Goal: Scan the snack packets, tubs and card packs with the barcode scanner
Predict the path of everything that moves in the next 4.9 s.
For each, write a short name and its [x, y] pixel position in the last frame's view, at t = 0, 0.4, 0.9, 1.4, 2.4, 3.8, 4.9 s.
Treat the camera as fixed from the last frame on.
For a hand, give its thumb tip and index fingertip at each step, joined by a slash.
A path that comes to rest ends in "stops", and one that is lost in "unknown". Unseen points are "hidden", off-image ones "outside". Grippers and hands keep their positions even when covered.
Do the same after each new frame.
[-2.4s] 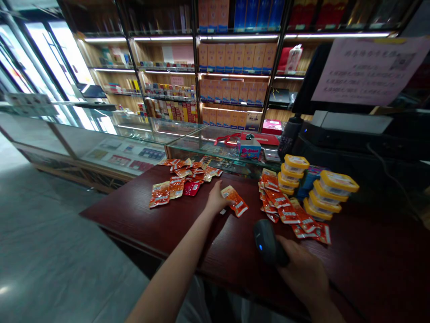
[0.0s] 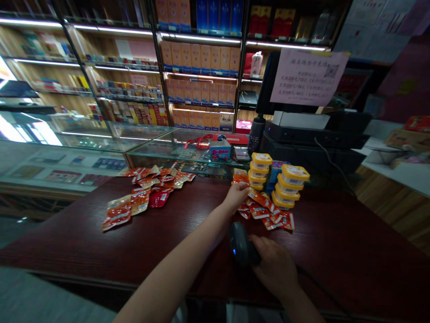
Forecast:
black handheld barcode scanner: [241, 245] [241, 247] [242, 248] [243, 248] [241, 246] [236, 227] [240, 243]
orange snack packet: hidden hidden hidden hidden [178, 190] [206, 203] [242, 183]
left hand: [253, 190]/[254, 190] [217, 191]/[221, 187] [187, 185]/[184, 175] [183, 183]/[181, 177] [177, 185]/[176, 183] [205, 200]/[204, 198] [250, 193]/[250, 193]
right hand: [257, 254]/[249, 239] [258, 256]/[249, 242] [259, 257]/[249, 244] [258, 258]/[248, 244] [258, 255]/[248, 241] [229, 243]/[232, 229] [255, 254]/[247, 238]

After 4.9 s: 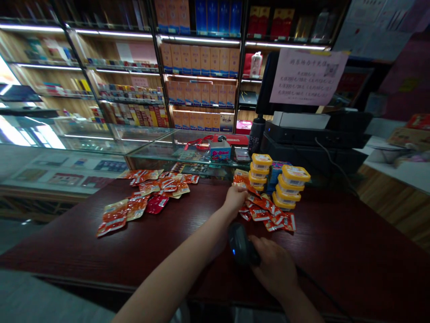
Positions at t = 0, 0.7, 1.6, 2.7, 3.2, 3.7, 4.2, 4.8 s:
black handheld barcode scanner: [241, 245] [241, 248] [243, 247] [229, 240] [227, 240] [237, 250] stops
orange snack packet: hidden [178, 187] [190, 194] [202, 212] [202, 212] [206, 199] [250, 185] [255, 199]
left hand: [250, 194]/[251, 194] [184, 194]/[185, 187] [179, 190]/[181, 188] [198, 198]/[198, 189] [197, 198]/[199, 189] [199, 190]/[198, 185] [244, 179]/[242, 175] [210, 191]/[212, 186]
right hand: [256, 256]/[248, 240] [257, 259]/[248, 243] [257, 259]/[250, 243] [224, 257]/[223, 241] [223, 258]/[222, 242] [254, 260]/[244, 242] stops

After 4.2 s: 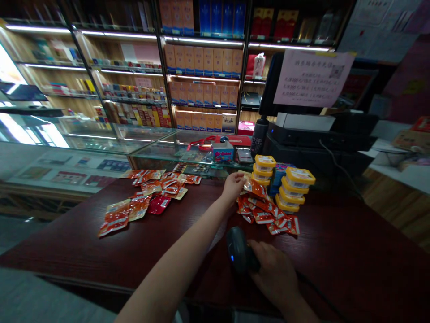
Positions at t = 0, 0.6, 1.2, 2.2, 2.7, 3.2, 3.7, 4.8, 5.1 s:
black handheld barcode scanner: [239, 250] [239, 252] [241, 251] [241, 252] [243, 237] [235, 226] [236, 240] [237, 252] [237, 252]
orange snack packet: [254, 187] [260, 201] stops
orange snack packet: hidden [176, 193] [175, 192] [190, 200] [199, 205] [200, 205] [206, 207] [245, 179] [243, 179]
left hand: [248, 180]/[246, 176] [213, 191]/[215, 187] [174, 197]/[178, 197] unknown
right hand: [258, 262]/[247, 244] [258, 263]/[248, 246] [258, 264]/[248, 248] [258, 264]/[249, 248] [242, 252]/[241, 238] [226, 241]/[233, 244] [242, 253]/[239, 239] [255, 262]/[245, 245] [255, 262]/[245, 246]

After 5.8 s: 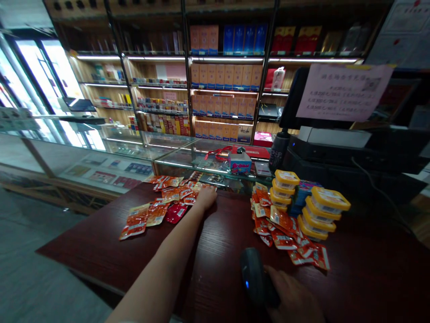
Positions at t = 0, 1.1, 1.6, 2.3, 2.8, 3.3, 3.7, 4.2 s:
black handheld barcode scanner: [255, 277] [259, 259] [245, 238] [244, 245] [251, 262] [250, 265] stops
orange snack packet: [208, 188] [218, 207] [218, 207] [218, 207] [232, 203] [264, 194] stops
left hand: [213, 194]/[215, 195] [220, 215]/[216, 209] [220, 216]/[216, 213] [219, 216]/[215, 211] [230, 205]/[228, 204] [265, 198]/[265, 195] [256, 200]/[256, 193] [193, 206]/[195, 195]
right hand: [275, 296]/[263, 269] [260, 276]/[260, 257] [236, 254]/[240, 240] [244, 261]/[247, 248] [267, 279]/[258, 259] [270, 283]/[258, 262] stops

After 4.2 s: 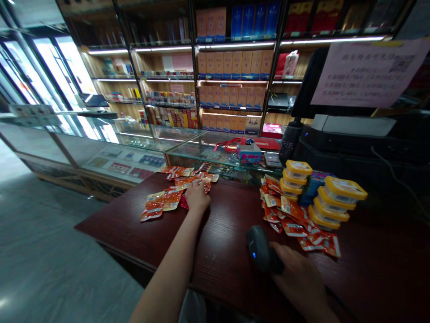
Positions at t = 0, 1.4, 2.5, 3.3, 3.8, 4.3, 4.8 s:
black handheld barcode scanner: [260, 249] [264, 242] [259, 223] [258, 247] stops
orange snack packet: [204, 187] [227, 193] [229, 192] [267, 193] [284, 189] [272, 183] [272, 183]
left hand: [204, 194]/[206, 183] [228, 198]/[226, 193] [229, 198]/[220, 200] [265, 189]/[260, 188] [285, 186]/[286, 183] [219, 184]/[220, 180] [218, 178]/[218, 181]
right hand: [279, 265]/[267, 248] [271, 256]/[267, 239] [251, 235]/[256, 228] [272, 260]/[267, 244] [276, 262]/[269, 243] stops

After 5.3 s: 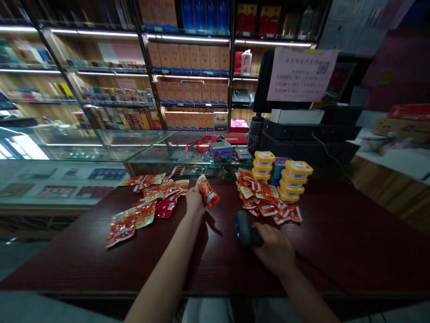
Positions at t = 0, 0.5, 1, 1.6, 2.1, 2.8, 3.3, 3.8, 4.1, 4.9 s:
black handheld barcode scanner: [245, 231] [245, 228] [250, 228] [252, 232] [262, 220] [255, 223] [254, 226] [254, 228] stops
orange snack packet: [195, 192] [208, 209] [232, 211] [233, 211] [230, 199] [230, 202] [237, 193] [247, 178] stops
right hand: [256, 239]/[253, 227] [257, 239]/[254, 226] [261, 238]/[259, 226] [262, 242]/[259, 226] [258, 235]/[257, 222] [260, 239]/[260, 226] [267, 241]/[263, 225] [267, 242]/[261, 227] stops

